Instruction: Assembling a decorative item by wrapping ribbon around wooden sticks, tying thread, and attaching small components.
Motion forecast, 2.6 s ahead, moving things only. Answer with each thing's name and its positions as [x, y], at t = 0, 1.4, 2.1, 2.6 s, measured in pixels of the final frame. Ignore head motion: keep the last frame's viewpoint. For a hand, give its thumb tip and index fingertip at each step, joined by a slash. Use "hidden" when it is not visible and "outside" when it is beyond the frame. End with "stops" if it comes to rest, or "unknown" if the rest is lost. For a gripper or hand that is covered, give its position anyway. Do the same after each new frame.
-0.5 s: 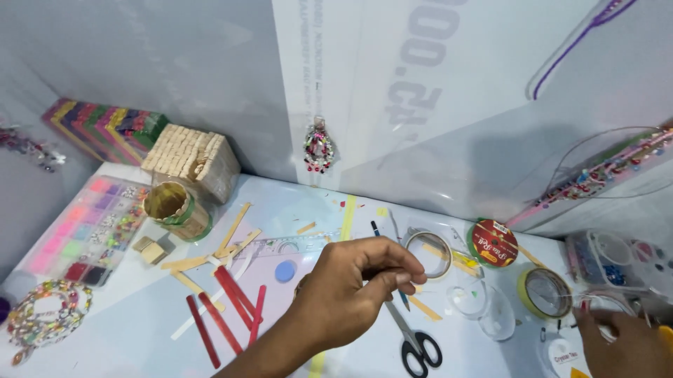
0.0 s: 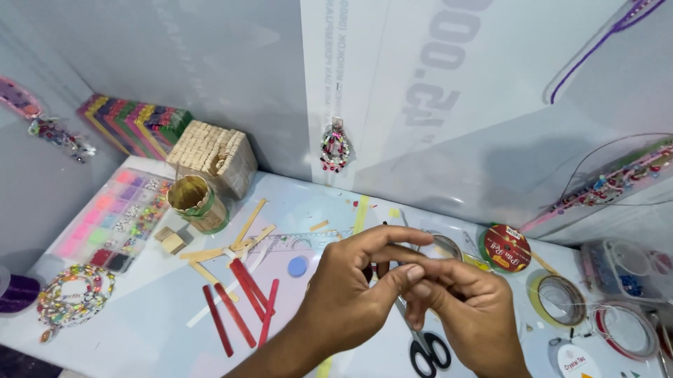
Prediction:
thin clear thread: [423, 267] [362, 196] [355, 209] [354, 211]
left hand: [422, 268]/[431, 238] [362, 199]/[361, 198] [354, 203]/[359, 206] [356, 209]/[353, 185]
right hand: [418, 285]/[413, 272] [365, 198]/[362, 191] [357, 212]/[354, 218] [356, 211]/[355, 218]

